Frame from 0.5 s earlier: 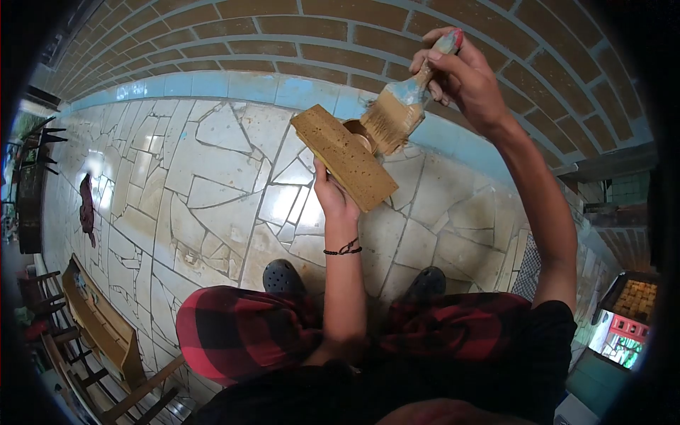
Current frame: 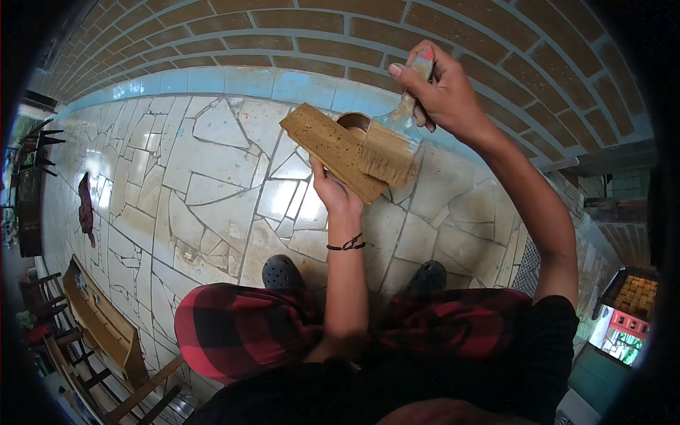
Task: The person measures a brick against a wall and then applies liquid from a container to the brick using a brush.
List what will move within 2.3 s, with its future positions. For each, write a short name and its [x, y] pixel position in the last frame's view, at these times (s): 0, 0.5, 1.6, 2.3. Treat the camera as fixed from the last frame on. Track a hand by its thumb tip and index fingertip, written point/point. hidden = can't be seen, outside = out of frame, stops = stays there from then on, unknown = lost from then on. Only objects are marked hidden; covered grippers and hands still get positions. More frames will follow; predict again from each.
tan rectangular brick: [334, 152] [383, 157] [389, 163] [392, 165]
wide paintbrush: [397, 127] [393, 90] [410, 83] [406, 111]
left hand: [310, 158]/[327, 138] [351, 153]/[370, 136] [368, 149]/[396, 146] [367, 149]/[393, 149]
right hand: [393, 73]/[412, 75] [416, 44]/[428, 53] [411, 53]/[427, 43] [404, 73]/[419, 64]

